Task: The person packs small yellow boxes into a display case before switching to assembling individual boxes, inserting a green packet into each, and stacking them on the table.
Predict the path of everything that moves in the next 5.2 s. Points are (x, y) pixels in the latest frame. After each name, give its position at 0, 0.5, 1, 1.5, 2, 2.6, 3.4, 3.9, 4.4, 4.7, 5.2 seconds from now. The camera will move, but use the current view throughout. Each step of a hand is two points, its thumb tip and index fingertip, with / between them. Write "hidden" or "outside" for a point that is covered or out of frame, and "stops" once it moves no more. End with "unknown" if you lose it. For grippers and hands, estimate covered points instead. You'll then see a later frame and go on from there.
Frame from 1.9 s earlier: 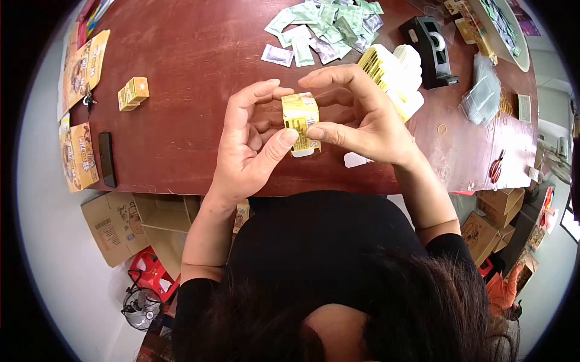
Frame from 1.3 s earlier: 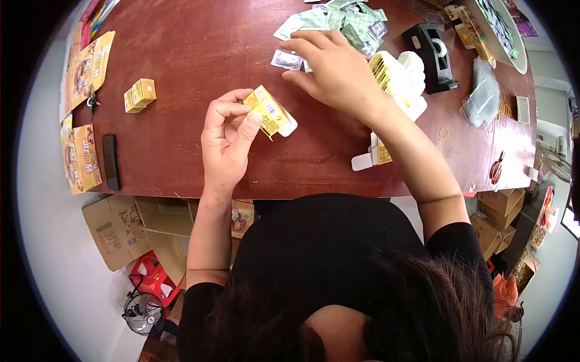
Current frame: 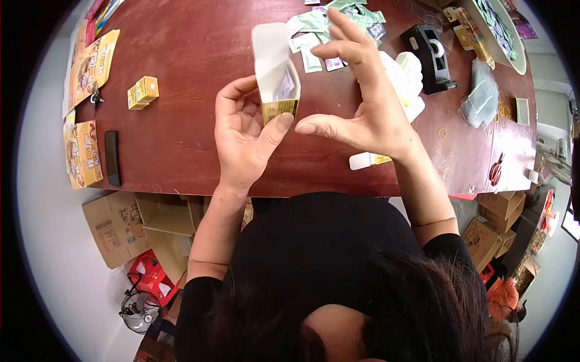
small yellow box: (279, 91) (303, 119) (306, 117) (304, 111) (282, 118) (155, 79) (160, 82) stops
small yellow box: hidden hidden hidden hidden hidden hidden (379, 174) (360, 140) (353, 149) (351, 152) (351, 147)
left hand: (292, 119)/(257, 77) (311, 139)/(283, 93) (313, 138)/(281, 79) (311, 133)/(280, 77) (287, 141)/(278, 92) (174, 80)/(161, 50) (375, 170)/(389, 151) (375, 161)/(360, 101) (347, 165)/(356, 108) (347, 176)/(357, 114) (345, 164)/(358, 117)
right hand: (301, 119)/(313, 49) (309, 132)/(305, 96) (303, 102)/(306, 90) (303, 99)/(303, 85) (303, 142)/(288, 82) (393, 115)/(418, 70) (399, 172)/(391, 144) (373, 173)/(412, 88) (367, 152)/(380, 125) (368, 148)/(380, 134) (370, 159)/(382, 135)

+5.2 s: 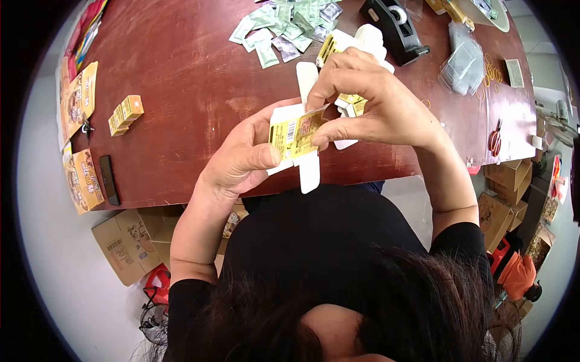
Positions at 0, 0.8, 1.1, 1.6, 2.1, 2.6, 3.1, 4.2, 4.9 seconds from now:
small yellow box: (295, 134) (298, 125) (295, 127) (281, 117) (281, 123) (260, 122) (203, 106) (224, 124) (220, 116)
left hand: (276, 154)/(309, 102) (308, 157)/(287, 109) (306, 147)/(286, 109) (304, 143)/(274, 98) (297, 144)/(264, 95) (283, 136)/(261, 96) (207, 106)/(203, 91) (256, 139)/(234, 101) (255, 123)/(228, 86)
right hand: (319, 143)/(328, 115) (309, 169)/(300, 87) (308, 140)/(300, 113) (310, 127)/(311, 50) (288, 132)/(288, 109) (286, 132)/(278, 121) (261, 58)/(261, 54) (265, 138)/(249, 100) (255, 110)/(250, 81)

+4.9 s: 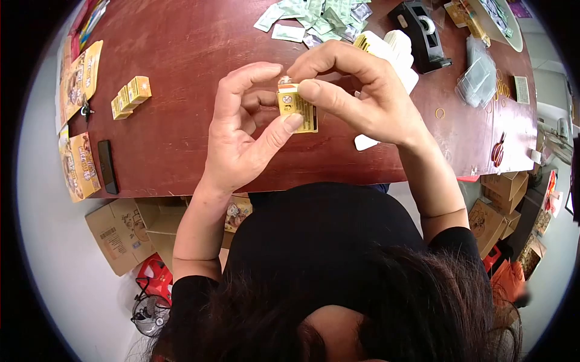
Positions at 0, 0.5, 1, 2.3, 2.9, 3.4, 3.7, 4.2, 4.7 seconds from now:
small yellow box: (297, 109) (274, 113) (146, 81) stops
small yellow box: hidden hidden hidden (390, 121) (380, 121) (368, 123) (353, 118) (284, 84) (239, 80)
left hand: (298, 118)/(272, 74) (274, 140)/(258, 81) (148, 86)/(140, 59) (372, 152)/(361, 94) (354, 138)/(347, 104) (336, 127)/(316, 83) (328, 122)/(306, 78) (269, 91)/(257, 75) (241, 90)/(223, 63)
right hand: (303, 105)/(296, 72) (290, 149)/(273, 76) (390, 95)/(412, 47) (359, 161)/(374, 78) (358, 132)/(358, 97) (345, 126)/(348, 87) (340, 104)/(340, 92) (311, 64)/(316, 47) (310, 41)/(307, 32)

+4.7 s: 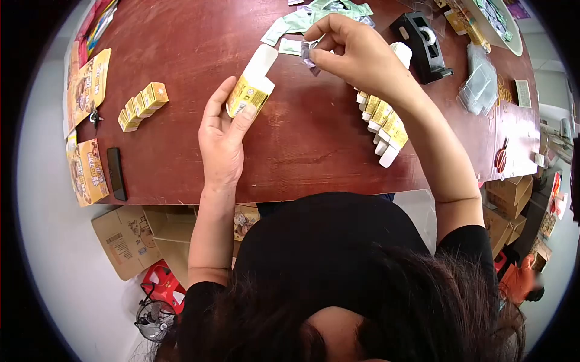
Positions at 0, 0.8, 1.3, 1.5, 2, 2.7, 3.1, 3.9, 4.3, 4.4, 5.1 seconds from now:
small yellow box: (249, 96) (286, 96) (314, 124) (314, 119) (312, 118) (167, 86) stops
small yellow box: hidden hidden hidden hidden hidden (399, 126) (413, 128) (364, 146) (363, 135) (360, 132) (358, 139)
left hand: (251, 105)/(232, 78) (301, 117)/(255, 77) (324, 144)/(289, 94) (324, 135)/(285, 85) (318, 132)/(295, 85) (164, 95)/(149, 71) (338, 110)/(335, 70) (353, 125)/(374, 111) (349, 170)/(359, 114) (352, 171)/(362, 110) (357, 163)/(346, 103)
right hand: (316, 57)/(312, 48) (314, 90)/(298, 58) (324, 128)/(320, 111) (322, 122)/(318, 106) (323, 148)/(316, 94) (398, 136)/(433, 86) (403, 138)/(427, 108) (372, 129)/(378, 109) (384, 151)/(389, 115) (379, 149)/(385, 105) (369, 174)/(366, 100)

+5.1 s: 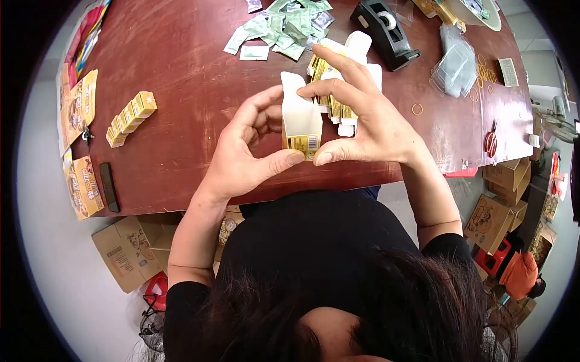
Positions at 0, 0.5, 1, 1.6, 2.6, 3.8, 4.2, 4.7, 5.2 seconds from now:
small yellow box: (302, 131) (295, 136) (287, 128) (246, 99) (251, 82) (288, 103) (275, 115) (152, 92) (152, 93)
left hand: (302, 155)/(289, 98) (295, 149)/(281, 111) (288, 144)/(267, 101) (241, 107)/(228, 91) (261, 105)/(237, 68) (288, 118)/(262, 68) (279, 139)/(262, 94) (154, 99)/(139, 79) (323, 97)/(325, 80)
right hand: (318, 166)/(308, 92) (307, 145)/(300, 116) (285, 119)/(287, 102) (282, 54)/(290, 28) (257, 101)/(257, 55) (283, 85)/(286, 72) (289, 144)/(272, 88) (345, 119)/(357, 57) (357, 106)/(373, 57)

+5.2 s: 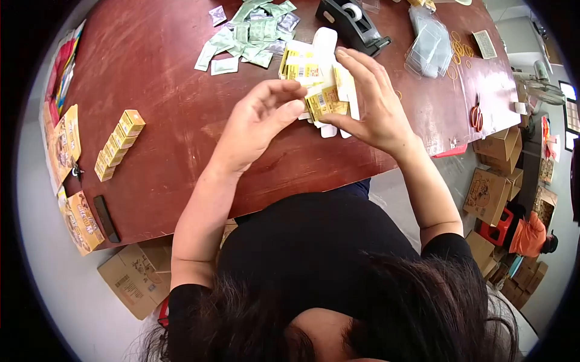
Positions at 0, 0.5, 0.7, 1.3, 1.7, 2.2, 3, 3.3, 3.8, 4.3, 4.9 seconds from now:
small yellow box: (328, 102) (322, 111) (309, 107) (284, 124) (276, 132) (259, 130) (234, 164) (217, 156) (236, 171) (240, 166) (215, 163)
left hand: (295, 102)/(295, 83) (312, 95)/(327, 83) (294, 95)/(313, 86) (275, 131)/(269, 97) (263, 131)/(259, 112) (254, 135)/(230, 100) (234, 178)/(217, 150) (218, 171)/(191, 130) (235, 177)/(207, 132) (236, 175)/(225, 151) (215, 176)/(201, 157)
right hand: (332, 104)/(340, 53) (321, 138)/(317, 67) (317, 161)/(311, 57) (292, 140)/(279, 92) (278, 132)/(263, 104) (252, 127)/(253, 105) (243, 174)/(223, 133) (227, 173)/(214, 131) (236, 171)/(231, 150) (246, 167)/(239, 145) (224, 173)/(215, 153)

